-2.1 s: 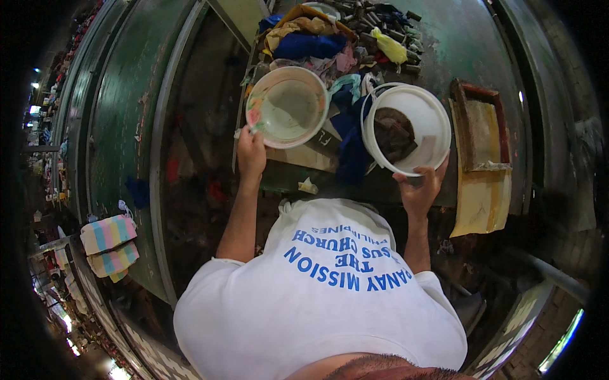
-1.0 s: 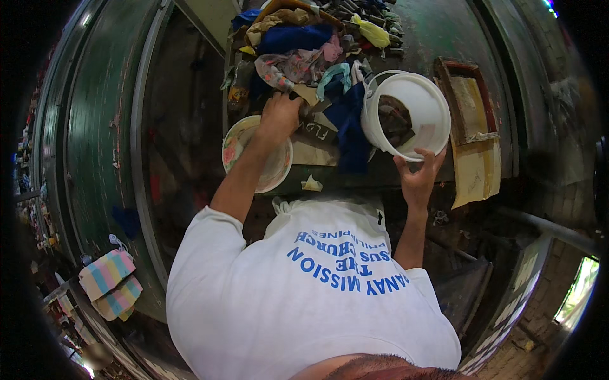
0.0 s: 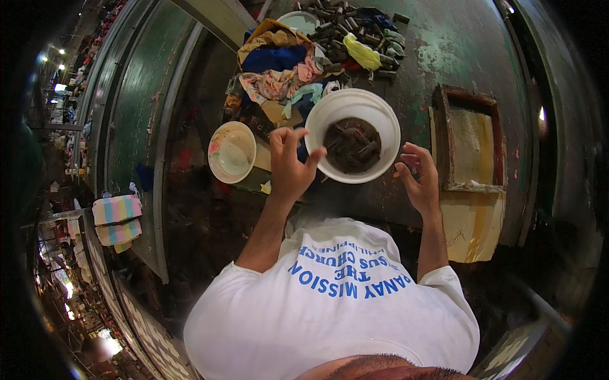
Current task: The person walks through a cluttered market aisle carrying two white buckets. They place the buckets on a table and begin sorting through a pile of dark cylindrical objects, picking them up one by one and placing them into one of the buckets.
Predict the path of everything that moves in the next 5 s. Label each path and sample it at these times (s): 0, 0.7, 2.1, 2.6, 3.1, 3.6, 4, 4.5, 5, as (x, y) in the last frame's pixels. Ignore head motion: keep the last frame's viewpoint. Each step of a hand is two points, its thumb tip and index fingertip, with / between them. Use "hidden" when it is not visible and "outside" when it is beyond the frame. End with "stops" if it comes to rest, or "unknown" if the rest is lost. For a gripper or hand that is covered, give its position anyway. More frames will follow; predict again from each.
handful of dark metal cylinders: (386, 73) (389, 72) (388, 71) (394, 68) (380, 104) (334, 145) hidden hidden hidden
left hand: (332, 156)/(310, 133) (323, 186)/(311, 152) (319, 193)/(301, 161) (315, 193)/(295, 161) (322, 187)/(305, 148) (330, 188)/(308, 156) (339, 192)/(316, 169) (331, 200)/(308, 178) (328, 202)/(309, 178)
right hand: (395, 167)/(404, 144) (388, 78)/(391, 68) (386, 76)/(393, 63) (392, 70)/(397, 69) (386, 86)/(374, 72) (351, 112)/(353, 100) (367, 78)/(367, 76) (342, 73)/(332, 48) (344, 69)/(332, 44)

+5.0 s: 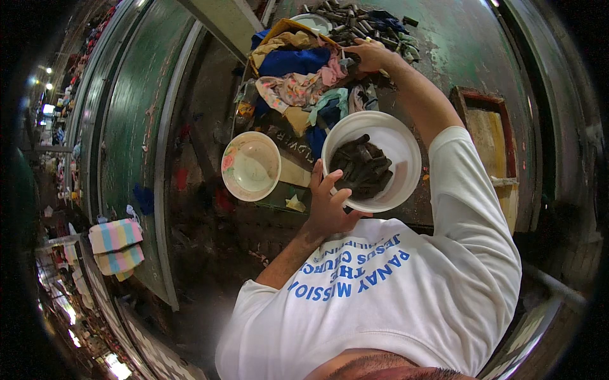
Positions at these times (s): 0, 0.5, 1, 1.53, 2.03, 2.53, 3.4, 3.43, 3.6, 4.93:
handful of dark cylinders and scraps: (350, 63) (349, 63) (352, 68) (349, 65) (389, 78) (365, 128) hidden hidden hidden hidden
left hand: (369, 212)/(348, 189) (369, 212)/(351, 186) (351, 210)/(347, 176) (356, 144)/(355, 141) (354, 141)/(341, 115) (343, 133)/(351, 91) (344, 161)/(359, 147) (344, 160)/(359, 146) (348, 158)/(359, 144) (352, 152)/(359, 145)
right hand: (359, 73)/(344, 48) (357, 71)/(346, 49) (357, 78)/(349, 55) (354, 78)/(345, 56) (392, 97)/(377, 64) (376, 145)/(354, 97) (393, 60)/(392, 55) (393, 60)/(392, 54) (395, 56)/(393, 50) (396, 49)/(401, 58)

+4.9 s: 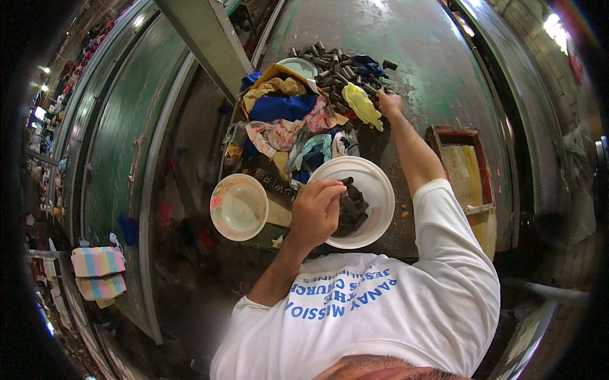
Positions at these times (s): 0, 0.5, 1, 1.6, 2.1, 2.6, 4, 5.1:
yellow cloth: (362, 104) (362, 104) (362, 104) (362, 104) (362, 104) (362, 104) (362, 104) (351, 97)
thin dark stick tool: (384, 91) (432, 102) (467, 185) (459, 207) stops
left hand: (336, 195)/(342, 189) (333, 195)/(339, 188) (330, 193)/(337, 187) (331, 193)/(337, 187) (334, 195)/(340, 189) (336, 199)/(343, 192) (335, 193)/(332, 171) (345, 198)/(334, 173)
right hand: (375, 93)/(380, 101) (447, 117)/(442, 118) (477, 204)/(471, 204) (468, 221)/(465, 220) (422, 141)/(423, 138) (368, 112)/(363, 86) (390, 86)/(393, 82) (349, 108)/(351, 100)

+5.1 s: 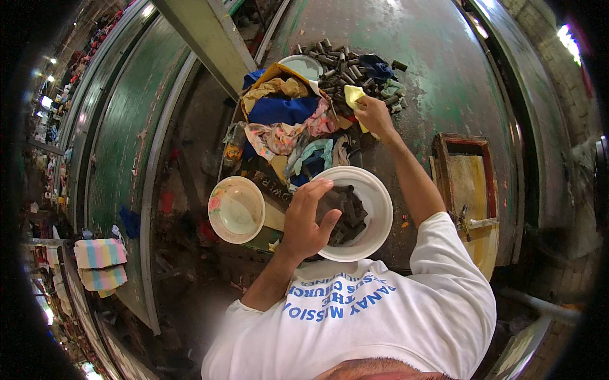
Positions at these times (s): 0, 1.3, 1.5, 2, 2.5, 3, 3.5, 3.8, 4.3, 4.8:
yellow cloth: (356, 100) (328, 154) stops
left hand: (341, 211)/(331, 185) (342, 213)/(337, 199) stops
right hand: (354, 111)/(357, 102) (341, 117)/(317, 89) (341, 117)/(318, 90) (338, 113)/(324, 90) (335, 106)/(325, 88) (333, 105)/(320, 91) (334, 105)/(321, 90) (334, 99)/(325, 89) (339, 89)/(331, 85) (333, 100)/(334, 78)

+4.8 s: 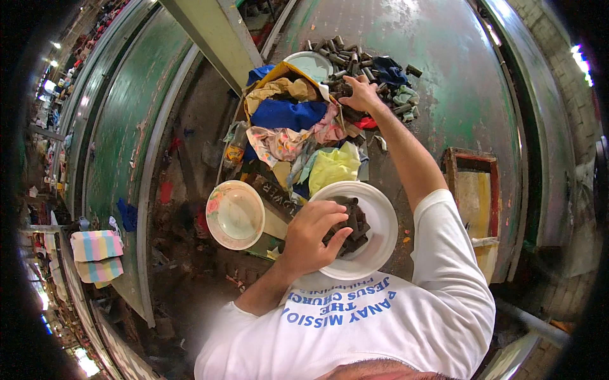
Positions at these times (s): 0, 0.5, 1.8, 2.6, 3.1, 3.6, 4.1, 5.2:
handful of dark metal cylinders: hidden (338, 98) (340, 96) (349, 196) hidden hidden hidden hidden
left hand: (347, 230)/(344, 217) (348, 231)/(344, 217) (341, 218)/(340, 205) (324, 242)/(293, 184) (347, 227)/(346, 196) (346, 230)/(348, 203) (343, 226)/(345, 201) (344, 223)/(344, 201)
right hand: (341, 102)/(344, 78) (346, 99)/(340, 78) (349, 104)/(334, 84) (354, 216)/(330, 180) (404, 105)/(400, 94) (393, 97)/(390, 88) (348, 116)/(354, 100) (353, 127)/(362, 106)

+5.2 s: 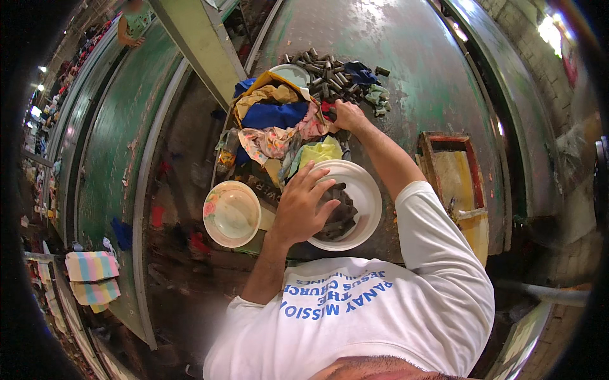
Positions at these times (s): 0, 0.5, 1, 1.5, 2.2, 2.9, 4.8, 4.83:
small bunch of dark cylinders: (330, 113) (358, 114) hidden hidden hidden hidden hidden hidden
left hand: (334, 203)/(332, 182) (337, 202)/(328, 172) (322, 206)/(308, 163) (337, 202)/(326, 176) (335, 197)/(327, 176) (334, 202)/(328, 183) (336, 207)/(331, 187) (336, 207)/(331, 187)
right hand: (333, 127)/(339, 108) (349, 110)/(348, 107) (354, 137)/(346, 124) (348, 106)/(349, 102) (372, 157)/(370, 160) (342, 103)/(346, 101) (346, 126)/(322, 103) (346, 126)/(322, 103)

